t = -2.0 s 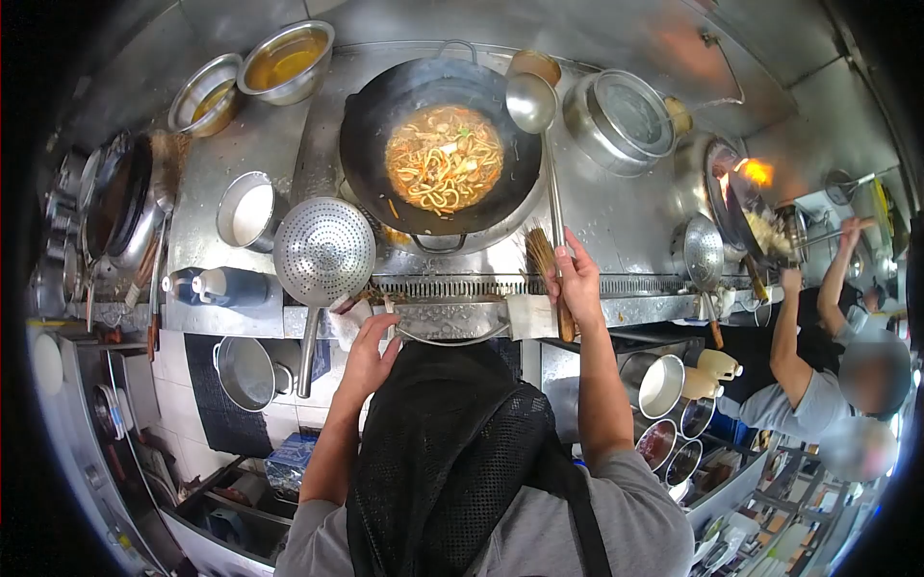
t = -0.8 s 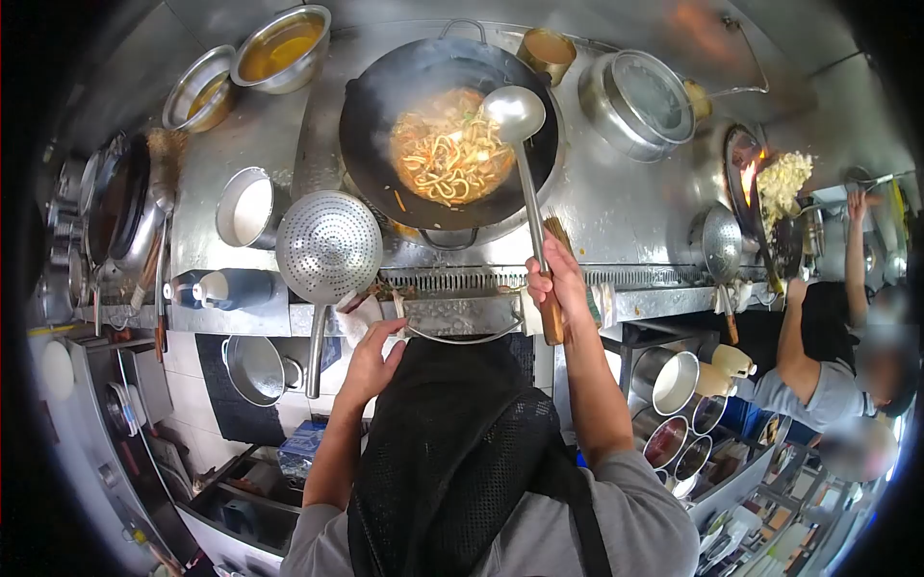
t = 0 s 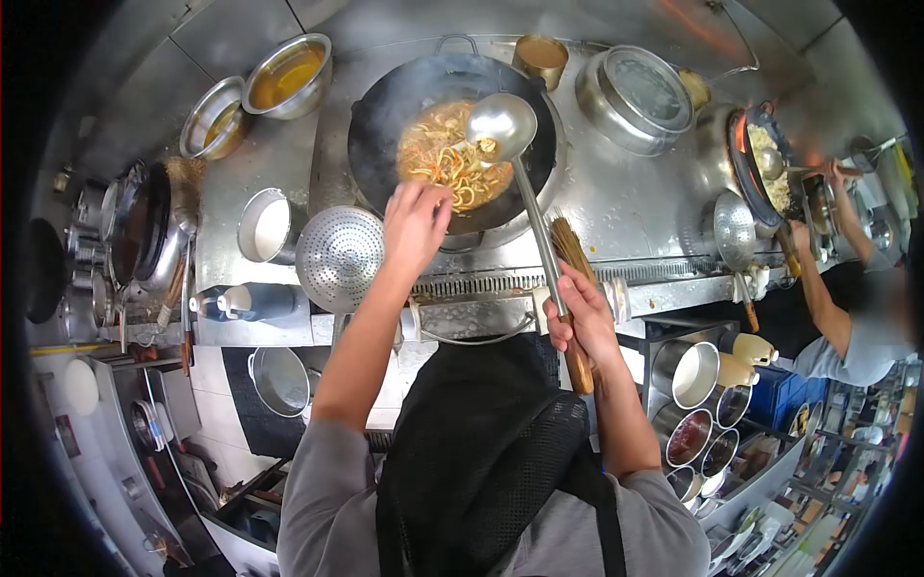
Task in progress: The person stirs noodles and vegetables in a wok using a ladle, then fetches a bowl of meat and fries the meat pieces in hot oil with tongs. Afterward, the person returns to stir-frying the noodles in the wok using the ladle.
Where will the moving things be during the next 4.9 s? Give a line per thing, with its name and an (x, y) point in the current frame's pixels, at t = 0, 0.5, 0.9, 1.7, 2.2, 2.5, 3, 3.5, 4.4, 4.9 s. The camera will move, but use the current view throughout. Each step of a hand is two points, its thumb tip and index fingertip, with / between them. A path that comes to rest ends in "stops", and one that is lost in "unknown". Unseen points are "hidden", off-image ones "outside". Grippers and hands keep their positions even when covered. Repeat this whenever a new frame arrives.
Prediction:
long steel ladle with wooden handle: (530, 206) (526, 224) (521, 222) (539, 184) (531, 191) (499, 201) (506, 215) stops
left hand: (448, 202)/(447, 194) (474, 171)/(471, 162) (473, 165)/(467, 158) (397, 273)/(401, 267) (354, 303)/(362, 290) (369, 320)/(379, 306) (451, 326)/(462, 319) (532, 336)/(540, 332) (556, 350)/(573, 345) (570, 356)/(587, 349)
right hand: (566, 280)/(555, 262) (577, 308)/(562, 287) (578, 308)/(563, 287) (558, 253)/(559, 227) (540, 262)/(547, 230) (503, 271)/(500, 244) (473, 353)/(461, 330) (547, 360)/(553, 341) (573, 372)/(589, 351) (589, 370)/(606, 354)

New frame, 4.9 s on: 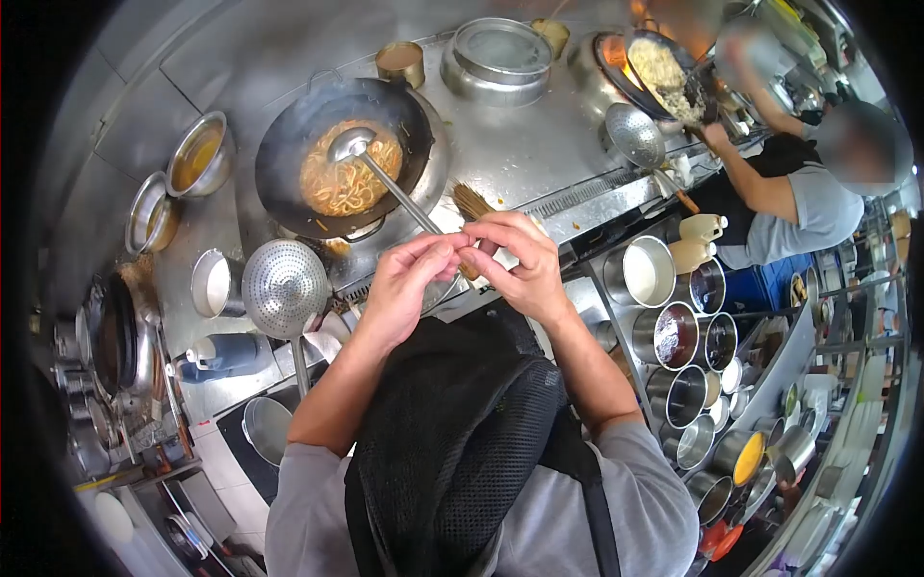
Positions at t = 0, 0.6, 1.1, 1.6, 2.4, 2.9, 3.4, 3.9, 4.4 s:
left hand: (443, 246)/(463, 241) (421, 272)/(433, 259) (434, 310)/(440, 297) (425, 316)/(430, 301) (421, 307)/(428, 293) (404, 306)/(410, 292) (389, 314)/(392, 298) (389, 311)/(395, 297) (401, 311)/(405, 294)
right hand: (468, 255)/(471, 229) (631, 178)/(663, 161) (635, 189)/(655, 173) (528, 218)/(530, 212) (566, 151)/(593, 126) (582, 119)/(601, 100) (545, 112)/(553, 99) (558, 136)/(559, 134) (577, 161)/(578, 159)

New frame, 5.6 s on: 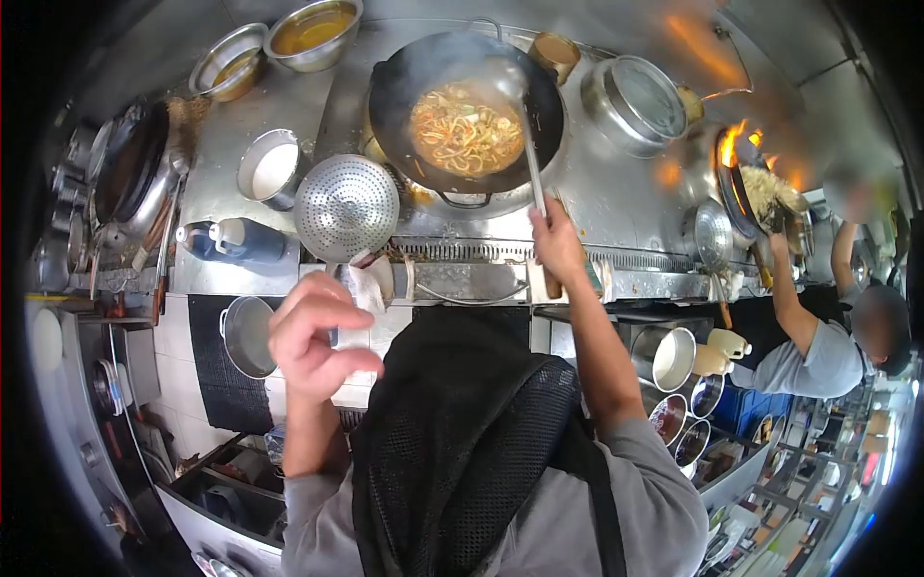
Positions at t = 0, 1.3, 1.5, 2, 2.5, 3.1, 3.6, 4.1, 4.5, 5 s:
long steel ladle with wooden handle: (531, 163) (583, 194) (535, 169) (504, 165) (515, 172) (545, 132) (501, 164) (610, 193) (540, 160) (496, 140)
white folded cloth: (368, 281) (375, 277) (375, 280) (370, 300) (368, 305) (368, 314) (375, 307) (413, 269) (486, 211) (469, 211)
left hand: (394, 377)/(359, 317) (379, 291)/(357, 273) (384, 295)/(366, 277) (367, 292)/(365, 275) (365, 299)/(362, 282) (365, 308)/(361, 290) (372, 302)/(369, 284) (391, 253)/(405, 248) (478, 191)/(486, 192) (472, 199)/(472, 196)
right hand: (534, 213)/(544, 199) (645, 258)/(641, 224) (565, 230)/(570, 209) (516, 214)/(522, 201) (521, 227)/(531, 212) (546, 178)/(557, 166) (559, 216)/(548, 188) (687, 258)/(672, 222) (559, 222)/(565, 202) (519, 195)/(522, 176)

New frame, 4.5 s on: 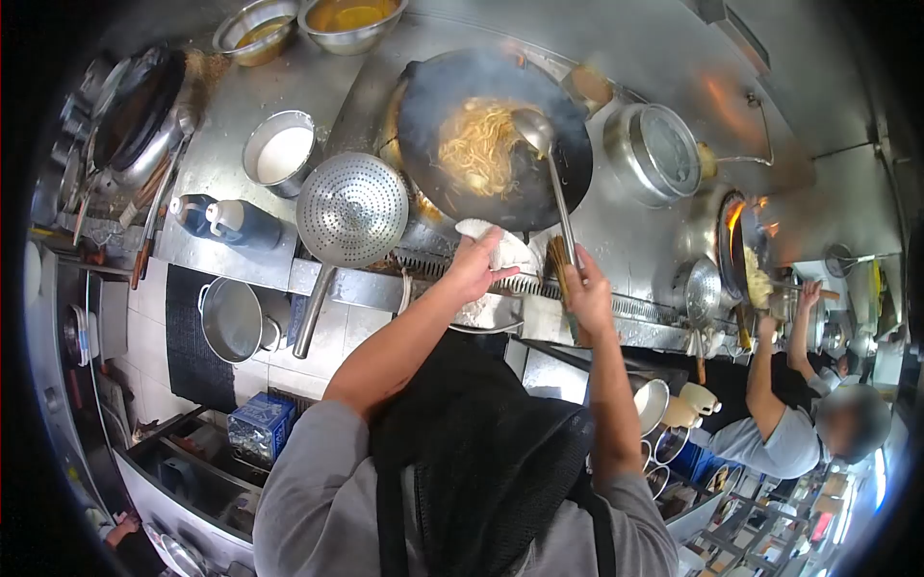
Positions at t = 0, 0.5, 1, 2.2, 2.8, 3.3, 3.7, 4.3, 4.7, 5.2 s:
long steel ladle with wooden handle: (560, 202) (520, 173) (527, 168) (523, 210) (538, 211) (542, 209) (584, 255) (571, 247) (571, 261) (531, 251)
black wok with noodles: (494, 140) (490, 138) (491, 136) (490, 155) (495, 162) (484, 172) (486, 170) (511, 176) (498, 183) (502, 165)
white folded cloth: (500, 245) (479, 239) (474, 234) (479, 266) (460, 257) (482, 280) (486, 286) (486, 263) (473, 283) (463, 273)
left hand: (496, 225)/(502, 225) (485, 227)/(484, 224) (478, 225)/(473, 217) (484, 260)/(477, 250) (485, 268)/(486, 269) (484, 274)/(454, 265) (480, 270)/(464, 257) (487, 247)/(489, 244) (472, 273)/(472, 265) (464, 264)/(460, 252)
right hand: (569, 269)/(577, 250) (536, 236)/(540, 216) (539, 211)/(546, 195) (576, 292)/(574, 260) (595, 307)/(592, 277) (587, 310)/(581, 283) (638, 353)/(633, 325) (635, 326)/(627, 298) (643, 336)/(636, 306) (561, 345)/(571, 319)

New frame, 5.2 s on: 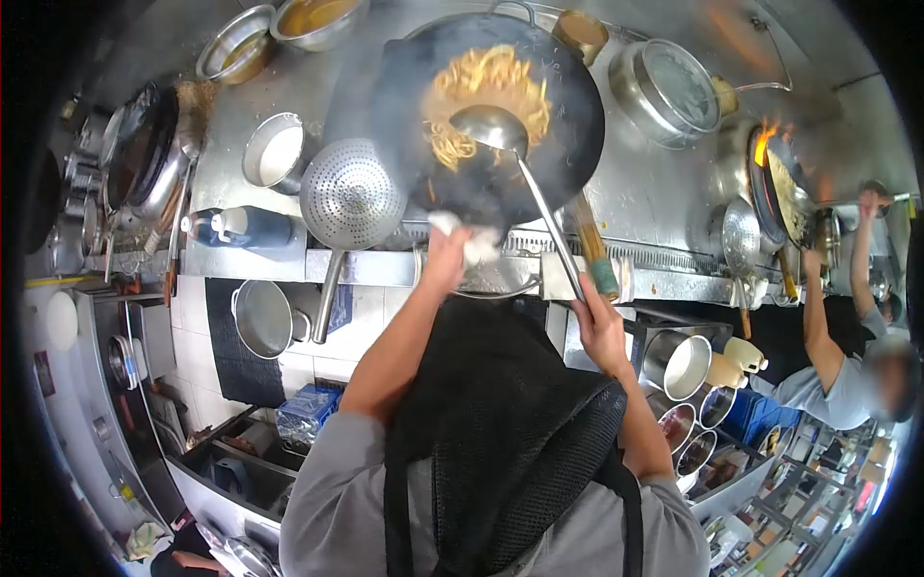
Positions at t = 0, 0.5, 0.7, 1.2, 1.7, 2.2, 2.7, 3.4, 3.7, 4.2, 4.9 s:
long steel ladle with wooden handle: (543, 206) (597, 188) (642, 217) (629, 221) stops
black wok with noodles: (492, 121) (484, 95) (481, 94) (476, 98) (476, 88) (477, 83) stops
white folded cloth: (468, 238) (460, 186) (471, 192) (504, 205) (505, 224) (501, 221) (503, 222) (505, 211) stops
left hand: (466, 229)/(462, 217) (466, 179)/(462, 169) (466, 180)/(461, 177) (471, 184)/(478, 186) (482, 191)/(486, 187) (475, 187)/(481, 184) (476, 188)/(485, 186) (473, 178)/(484, 174) stops
right hand: (577, 304)/(583, 274) (605, 290)/(618, 266) (639, 286)/(652, 265) (575, 347)/(568, 346) (565, 294)/(551, 290) stops

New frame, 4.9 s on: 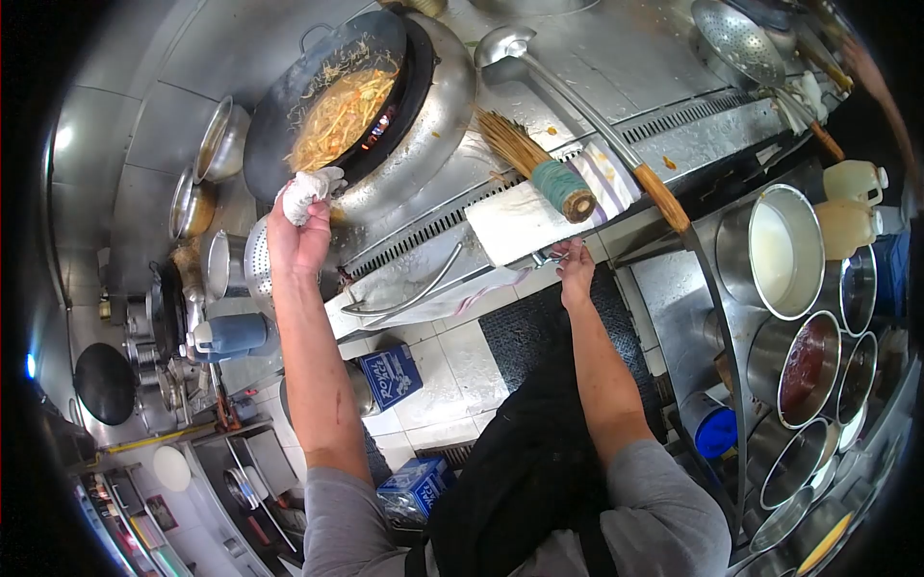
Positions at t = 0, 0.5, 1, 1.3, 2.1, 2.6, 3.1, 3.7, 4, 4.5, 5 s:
black wok with noodles: (326, 107) (326, 107) (326, 107) (329, 110) (346, 113) (349, 105) (349, 105) hidden hidden hidden hidden
white folded cloth: (309, 192) (310, 190) (312, 192) (316, 195) (309, 187) (285, 318) (272, 391) hidden hidden hidden hidden
small steel bowl of raw meat: hidden hidden hidden hidden hidden outside outside outside outside (240, 519) (231, 518)
left hand: (292, 184)/(302, 174) (290, 184)/(302, 174) (291, 183)/(302, 174) (298, 186)/(309, 177) (323, 182)/(340, 183) (312, 298)/(320, 288) (324, 457)/(312, 436) outside outside (248, 522)/(251, 524) (241, 528)/(238, 522)
right hand: (576, 236)/(561, 244) (577, 237)/(562, 246) (577, 237)/(562, 245) (577, 238)/(563, 244) (523, 332)/(522, 316) (516, 345)/(517, 330) (376, 427)/(378, 415) (265, 483)/(270, 478) (250, 477)/(254, 474) (227, 490)/(230, 490) (291, 480)/(296, 481)

